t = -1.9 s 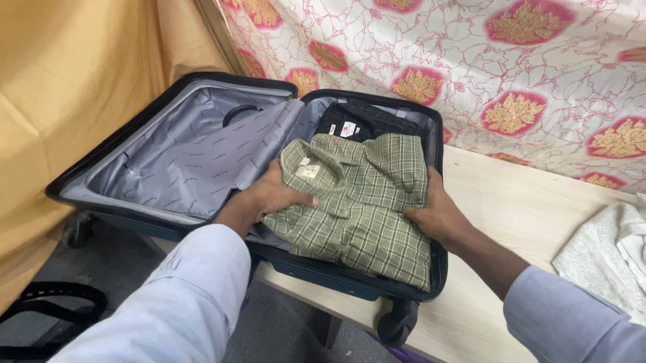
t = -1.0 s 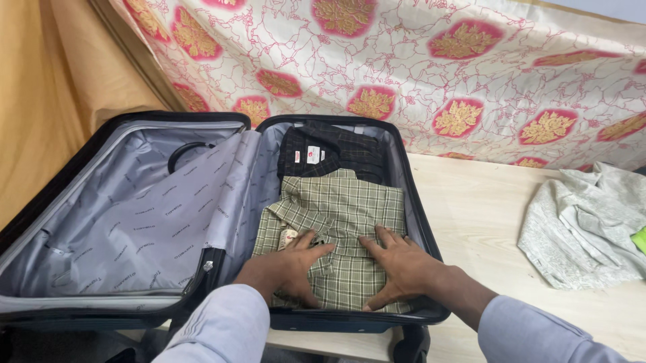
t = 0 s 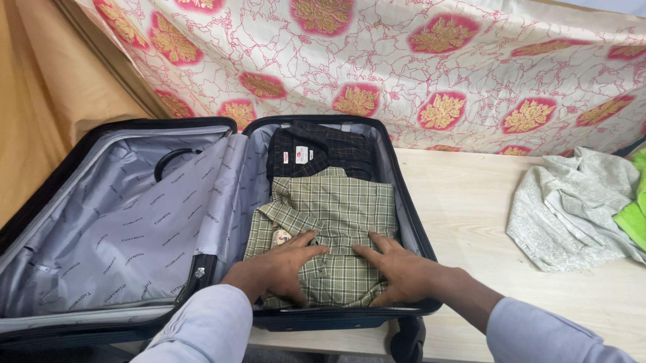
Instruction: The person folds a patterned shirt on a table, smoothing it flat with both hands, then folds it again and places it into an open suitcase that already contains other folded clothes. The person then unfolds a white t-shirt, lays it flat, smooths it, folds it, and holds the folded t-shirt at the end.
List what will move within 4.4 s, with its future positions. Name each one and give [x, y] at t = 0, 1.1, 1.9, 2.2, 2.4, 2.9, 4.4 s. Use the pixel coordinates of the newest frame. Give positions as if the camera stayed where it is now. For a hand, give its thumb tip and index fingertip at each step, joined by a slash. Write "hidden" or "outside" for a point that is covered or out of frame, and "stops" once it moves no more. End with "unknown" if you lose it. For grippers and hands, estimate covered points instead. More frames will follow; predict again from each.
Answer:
lime green towel: [633, 210] [633, 210] outside outside outside outside outside
pale green and white patterned shirt: [570, 212] [570, 212] [570, 212] [570, 212] [570, 212] [570, 212] outside
left hand: [296, 307]/[323, 249] [504, 241]/[501, 212] [515, 271]/[501, 250] [516, 268]/[499, 247] [535, 261]/[513, 240] [629, 248]/[613, 209] [568, 239]/[528, 200]
right hand: [374, 310]/[354, 244] [557, 263]/[548, 236] outside outside outside outside/[624, 191] [639, 231]/[644, 197]

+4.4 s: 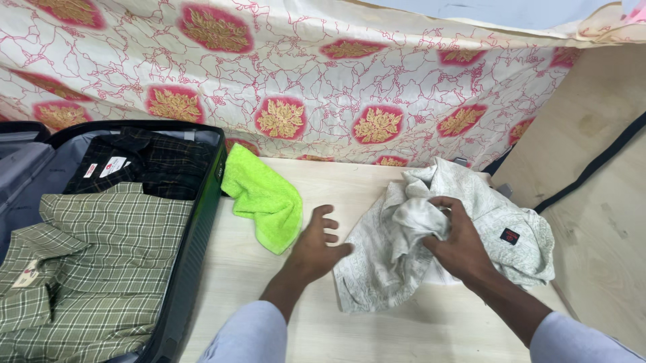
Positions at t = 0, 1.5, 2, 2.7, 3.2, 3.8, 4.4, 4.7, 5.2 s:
pale green and white patterned shirt: [439, 230] [396, 236] [383, 238] [380, 237] [392, 245] [345, 225] [362, 152] [356, 157] [321, 250]
left hand: [352, 250]/[330, 208] [289, 217]/[316, 207] [319, 246]/[320, 212] [363, 180]/[362, 178] [430, 268]/[409, 288] [387, 230]/[381, 217] [315, 148]/[318, 149] [271, 162]/[278, 165] [270, 249]/[273, 255]
right hand: [423, 239]/[431, 202] [460, 217]/[466, 202] [468, 162]/[447, 169] [441, 196]/[418, 188] [485, 198]/[466, 190] [435, 174]/[402, 162] [402, 220]/[393, 202] [543, 154]/[521, 158] [447, 248]/[444, 249]

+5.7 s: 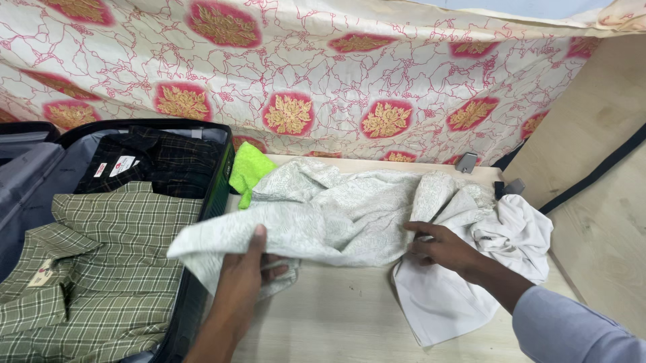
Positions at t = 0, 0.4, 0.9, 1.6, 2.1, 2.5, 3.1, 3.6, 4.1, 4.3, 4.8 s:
pale green and white patterned shirt: [333, 217] [322, 196] [330, 205] [347, 245] [351, 243] [363, 252] [377, 255] [386, 262] [383, 247] [378, 248] [384, 247]
left hand: [260, 230]/[268, 243] [222, 152]/[231, 150] [311, 241]/[329, 206] [323, 314]/[339, 265] [329, 317]/[357, 275] [324, 326]/[330, 307] [266, 331]/[275, 309] [242, 287]/[262, 280] [261, 218]/[250, 177] [240, 266]/[222, 225] [235, 301]/[244, 249]
right hand: [414, 248]/[407, 229] [446, 191]/[439, 176] [430, 205]/[431, 182] [444, 290]/[445, 285] [463, 244]/[473, 240] [530, 258]/[542, 234] [526, 345]/[487, 326] [572, 335]/[554, 308] [523, 256]/[547, 220] [523, 277]/[556, 270] [565, 271]/[562, 280]

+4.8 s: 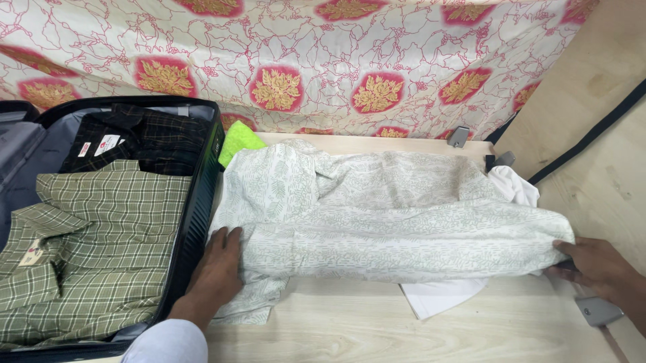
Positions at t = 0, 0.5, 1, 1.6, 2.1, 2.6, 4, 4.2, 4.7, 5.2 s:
left hand: [230, 280]/[237, 229] [254, 264]/[221, 242] [247, 183]/[243, 171] [190, 123]/[205, 130] [244, 211]/[225, 191] [249, 241]/[217, 215] [268, 274]/[267, 260] [307, 265]/[300, 227] [274, 260]/[241, 230] [281, 199]/[265, 181]
right hand: [557, 241]/[553, 249] [588, 214]/[568, 208] [543, 240]/[546, 232] [542, 258]/[542, 255] [550, 264]/[548, 269] [551, 265]/[546, 263] [508, 240]/[512, 208] [466, 256]/[471, 223] [454, 265]/[462, 231] [457, 263]/[466, 231]

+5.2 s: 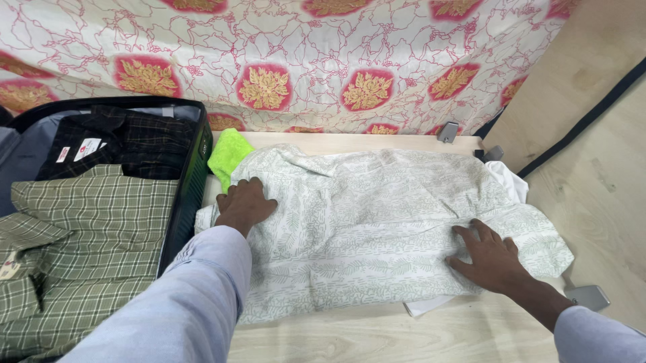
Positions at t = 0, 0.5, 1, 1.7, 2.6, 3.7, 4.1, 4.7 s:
pale green and white patterned shirt: [373, 232] [383, 222] [379, 214] [378, 208] [384, 232] [388, 254] [377, 256] [388, 252]
left hand: [272, 203]/[254, 185] [289, 167]/[288, 146] [289, 164]/[299, 135] [294, 151]/[296, 142] [242, 185]/[259, 172] [283, 221]/[294, 186] [271, 233]/[281, 221] [264, 243]/[272, 240]
right hand: [450, 261]/[457, 229] [450, 193]/[452, 171] [434, 174]/[428, 161] [438, 162]/[429, 145] [516, 182]/[506, 165] [498, 214]/[502, 205] [512, 211]/[508, 224] [554, 166]/[560, 150]

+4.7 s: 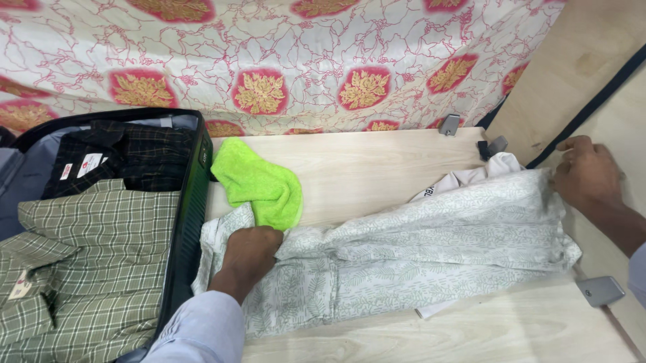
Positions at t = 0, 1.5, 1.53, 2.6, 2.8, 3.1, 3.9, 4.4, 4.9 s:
pale green and white patterned shirt: [389, 258] [384, 266] [384, 267] [393, 258] [389, 259] [384, 254] [359, 259] [357, 262] [352, 263]
left hand: [263, 251]/[272, 248] [254, 243]/[261, 220] [254, 243]/[260, 220] [262, 221]/[262, 203] [259, 225]/[260, 209] [379, 240]/[364, 233] [285, 199]/[336, 195] [322, 213]/[302, 204] [398, 292]/[401, 265]
right hand: [560, 166]/[566, 150] [512, 237]/[498, 215] [516, 238]/[500, 217] [530, 255]/[500, 229] [524, 223]/[518, 197] [503, 250]/[502, 219] [452, 164]/[434, 172] [487, 242]/[511, 230] [494, 265]/[508, 266]

